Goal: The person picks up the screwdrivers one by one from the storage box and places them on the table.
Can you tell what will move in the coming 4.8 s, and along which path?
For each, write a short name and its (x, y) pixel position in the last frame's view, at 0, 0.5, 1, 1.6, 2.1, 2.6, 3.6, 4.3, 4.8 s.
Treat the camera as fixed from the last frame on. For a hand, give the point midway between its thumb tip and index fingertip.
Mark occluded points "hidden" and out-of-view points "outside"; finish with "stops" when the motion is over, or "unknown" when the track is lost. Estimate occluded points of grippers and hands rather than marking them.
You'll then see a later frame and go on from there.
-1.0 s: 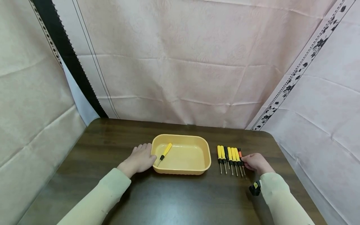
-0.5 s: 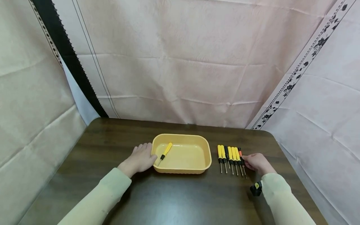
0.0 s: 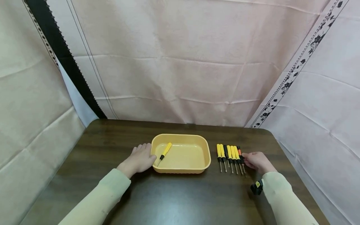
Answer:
yellow-handled screwdriver: (165, 153) (165, 153) (165, 153) (165, 153) (165, 153) (165, 153) (166, 154) (171, 152) (179, 145)
right hand: (242, 158) (237, 146) (213, 133) (186, 137) (173, 147) (167, 150) (168, 152) (170, 150) (176, 142)

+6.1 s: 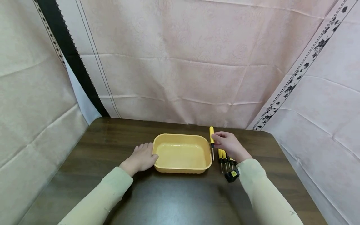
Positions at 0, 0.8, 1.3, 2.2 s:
yellow-handled screwdriver: (212, 139) (243, 149) (247, 158) (245, 159)
right hand: (211, 136) (242, 145) (246, 155) (244, 157)

